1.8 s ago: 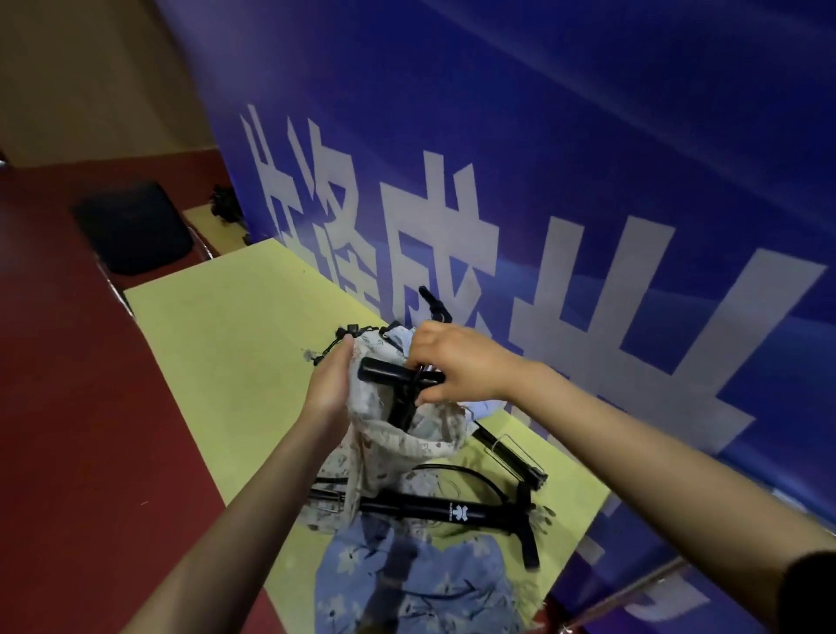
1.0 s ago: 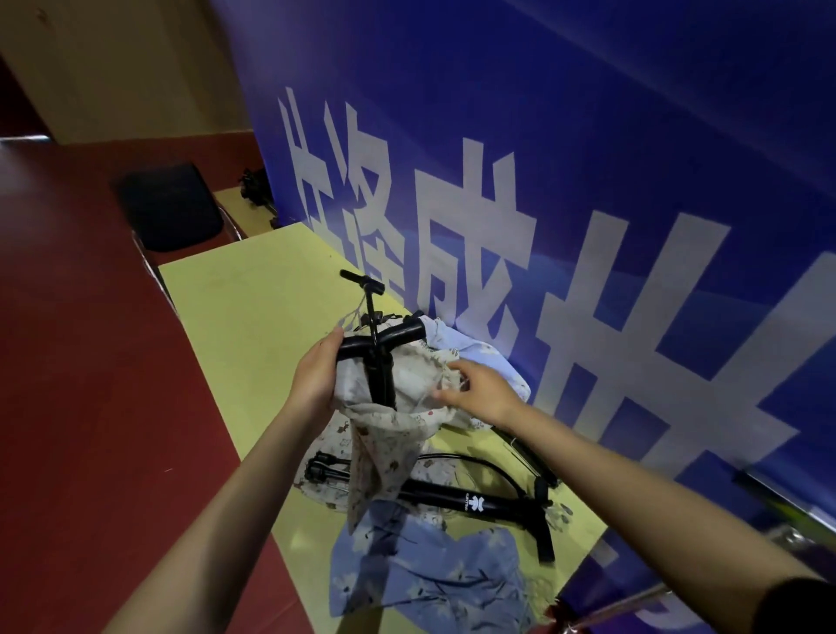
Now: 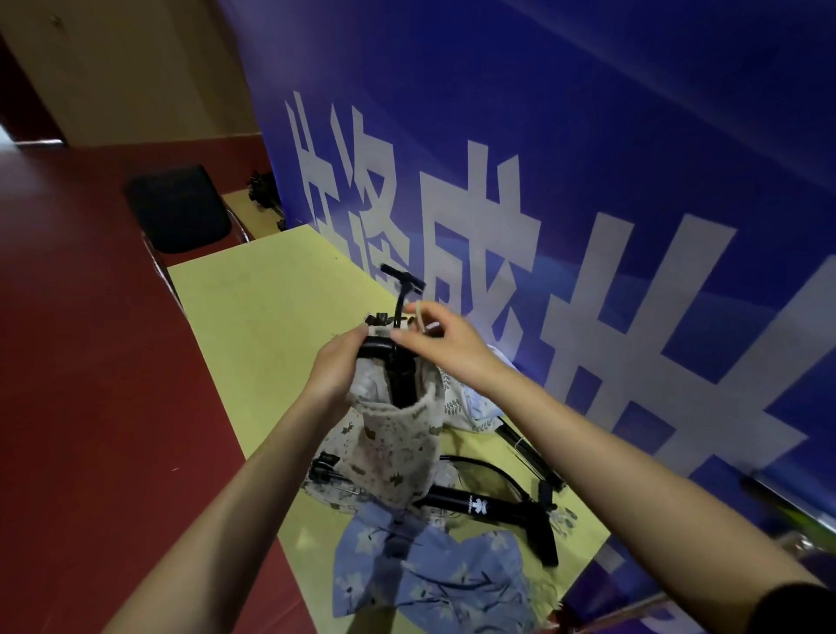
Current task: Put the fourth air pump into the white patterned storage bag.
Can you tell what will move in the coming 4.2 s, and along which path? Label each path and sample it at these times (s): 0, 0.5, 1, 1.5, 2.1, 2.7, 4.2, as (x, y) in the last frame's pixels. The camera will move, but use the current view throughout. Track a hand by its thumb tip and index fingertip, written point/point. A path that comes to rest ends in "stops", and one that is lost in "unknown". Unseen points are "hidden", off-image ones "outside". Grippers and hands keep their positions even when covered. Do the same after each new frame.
black air pump: (401, 373) (413, 362) (417, 352) (408, 339) (392, 297) (434, 281) hidden
white patterned drawstring bag: (396, 442) (397, 440) (400, 428) (400, 408) (414, 344) (444, 334) (433, 337)
left hand: (363, 323)/(381, 338) (359, 380)/(362, 385) (350, 369)/(351, 393) (342, 273)/(352, 276) (359, 222)/(375, 228) (405, 237)/(381, 187) (394, 308)/(380, 302)
right hand: (394, 327)/(399, 310) (416, 331)/(418, 331) (419, 333)/(420, 330) (401, 345)/(400, 338) (396, 248)/(384, 231) (428, 285)/(465, 220) (451, 349)/(457, 338)

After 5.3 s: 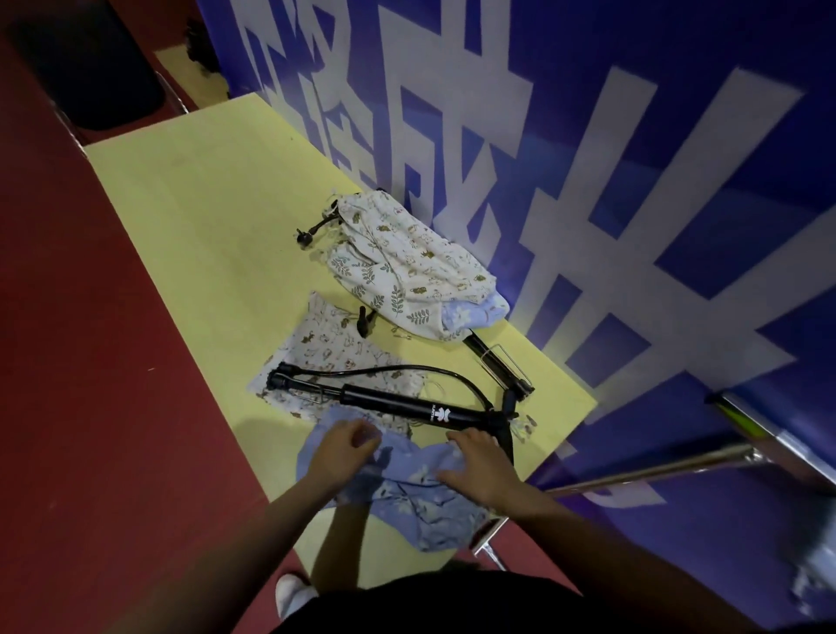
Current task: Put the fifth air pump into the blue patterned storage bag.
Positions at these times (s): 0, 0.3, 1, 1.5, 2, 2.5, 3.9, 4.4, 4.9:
blue floral drawstring bag: (398, 477) (396, 486) (398, 405) (381, 407) (372, 374) (390, 388) (368, 371) (348, 369) (306, 366)
left hand: (379, 437)/(375, 447) (415, 467)/(414, 446) (364, 357)/(380, 374) (315, 336)/(346, 331) (328, 358)/(348, 363) (332, 358)/(358, 348) (315, 329)/(337, 334) (291, 324)/(314, 313) (261, 310)/(303, 321)
right hand: (436, 469)/(448, 434) (460, 457)/(468, 466) (444, 401)/(432, 387) (406, 384)/(400, 391) (383, 423)/(394, 425) (442, 361)/(440, 373) (425, 355)/(409, 353) (407, 379)/(407, 377) (417, 330)/(412, 337)

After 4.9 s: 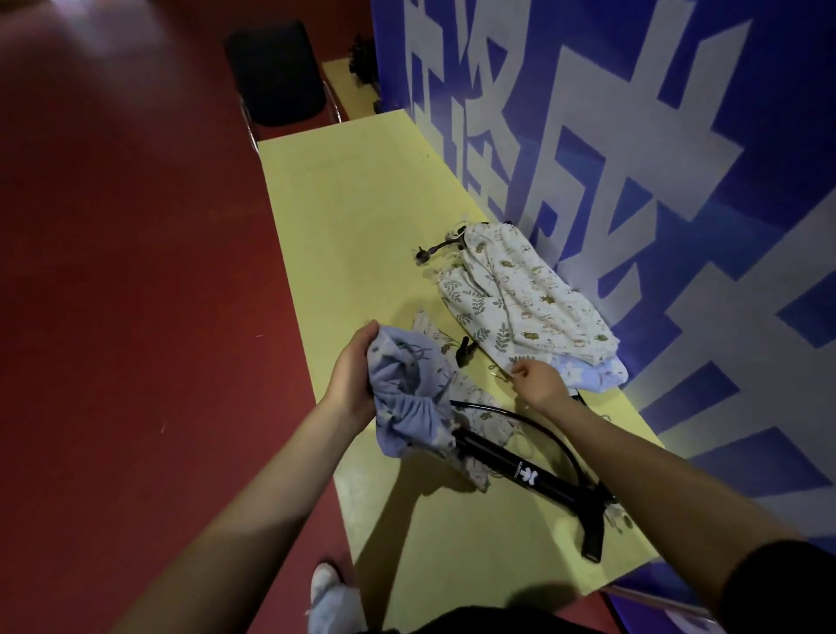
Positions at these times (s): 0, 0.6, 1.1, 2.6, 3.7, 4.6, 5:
black air pump with white logo: (503, 461) (503, 461) (503, 461) (485, 451) (492, 394) (523, 403) (539, 405)
blue floral drawstring bag: (410, 392) (424, 380) (435, 388) (408, 556) (457, 572) stops
left hand: (381, 327)/(417, 347) (413, 362)/(438, 377) (420, 354)/(441, 373) (368, 412)/(381, 430) (481, 360)/(485, 368) (432, 356)/(446, 371) (383, 331)/(396, 346)
right hand: (517, 376)/(510, 381) (505, 379)/(501, 373) (457, 389)/(457, 392) (551, 503)/(569, 450) (595, 442)/(625, 392) (673, 431)/(672, 451) (689, 454)/(691, 471)

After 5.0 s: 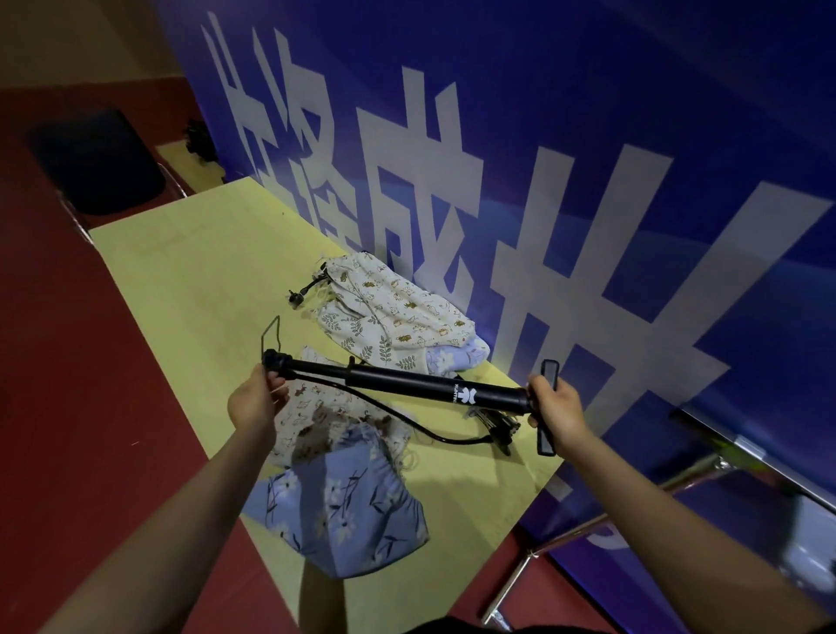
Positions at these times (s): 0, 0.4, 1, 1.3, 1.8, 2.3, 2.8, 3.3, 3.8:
black air pump with white logo: (415, 384) (419, 384) (405, 379) (399, 386) (387, 373) (390, 367) (380, 361) (348, 418) (400, 422)
left hand: (264, 368)/(281, 378) (285, 341)/(280, 346) (298, 348)/(314, 359) (290, 358)/(303, 365) (417, 376)/(401, 357) (421, 358)/(413, 356) (389, 351)/(388, 371) (363, 365)/(377, 400) (408, 359)/(430, 401)
right hand: (530, 382)/(533, 393) (532, 385)/(537, 394) (504, 381)/(505, 394) (502, 356)/(498, 384) (491, 328)/(471, 357) (448, 436)/(433, 472) (417, 447)/(415, 451) (422, 397)/(423, 373) (481, 338)/(471, 352)

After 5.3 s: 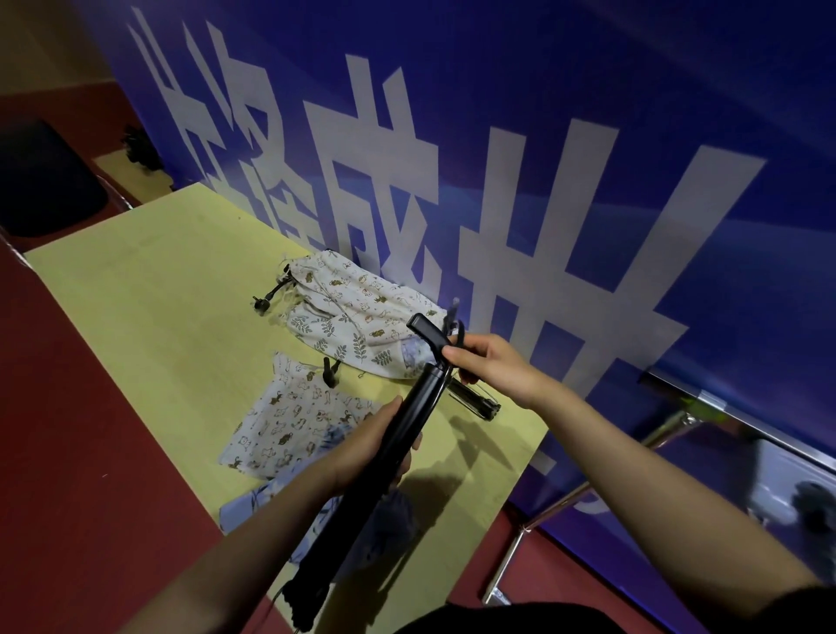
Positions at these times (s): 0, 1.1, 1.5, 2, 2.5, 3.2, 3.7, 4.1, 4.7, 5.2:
black air pump with white logo: (381, 464) (416, 426) (415, 371) (402, 396) (392, 405) (454, 428) (487, 454) (470, 468) (456, 463) (443, 457)
blue floral drawstring bag: (342, 516) (342, 516) (342, 516) (342, 516) (342, 516) (342, 516) (345, 509) (347, 483) (336, 466) (315, 482)
left hand: (402, 394)/(416, 447) (417, 398)/(420, 425) (310, 358)/(329, 397) (306, 346)/(309, 380) (291, 371)/(331, 381) (345, 395)/(365, 409) (370, 456)/(347, 460) (349, 427)/(353, 436) (342, 396)/(347, 419) (333, 401)/(331, 427)
right hand: (440, 349)/(439, 362) (427, 417)/(454, 407) (447, 369)/(464, 403) (436, 392)/(455, 419) (396, 412)/(406, 405) (399, 405)/(422, 417) (432, 429)/(454, 445) (416, 450)/(434, 461) (370, 442)/(394, 466) (378, 443)/(381, 463)

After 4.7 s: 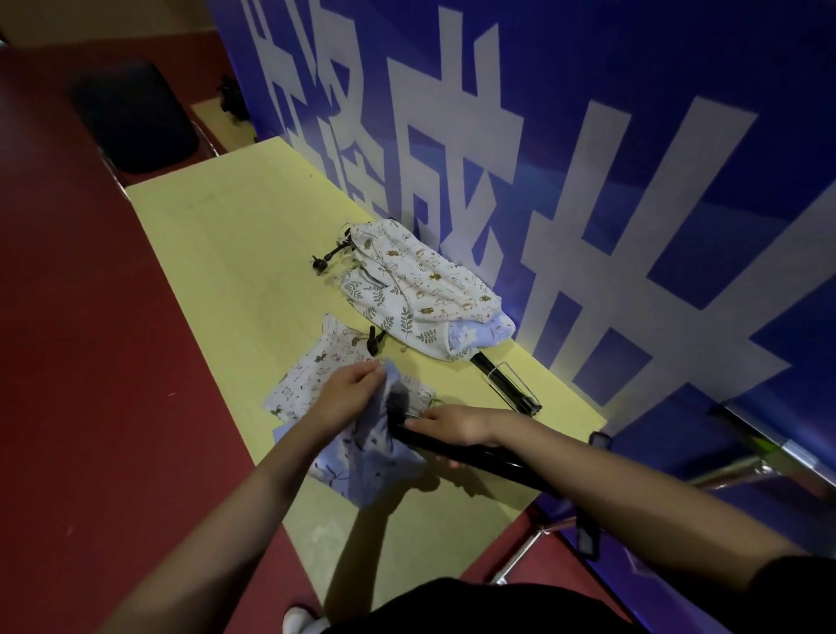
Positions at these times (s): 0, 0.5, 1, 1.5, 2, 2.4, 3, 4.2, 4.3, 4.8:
black air pump with white logo: (486, 457) (474, 449) (455, 440) (423, 374) (428, 329) (432, 310) (418, 339) (396, 321) (395, 322) (380, 326)
blue floral drawstring bag: (363, 451) (346, 458) (340, 497) (350, 485) (370, 442) (402, 378) (413, 387) (425, 368) (423, 370) (404, 372)
left hand: (383, 369)/(384, 392) (373, 372)/(368, 396) (391, 406)/(402, 431) (361, 373)/(369, 421) (376, 342)/(382, 374) (368, 297)/(387, 318) (362, 346)/(381, 342) (362, 275)/(377, 288) (359, 276)/(374, 289) (347, 287)/(363, 301)
right hand: (403, 419)/(423, 447) (410, 421)/(410, 441) (405, 435)/(403, 433) (487, 317)/(490, 296) (462, 258)/(472, 247) (446, 263)/(473, 243) (408, 311)/(428, 276) (469, 298)/(465, 297) (456, 321)/(469, 345) (451, 365)/(449, 375)

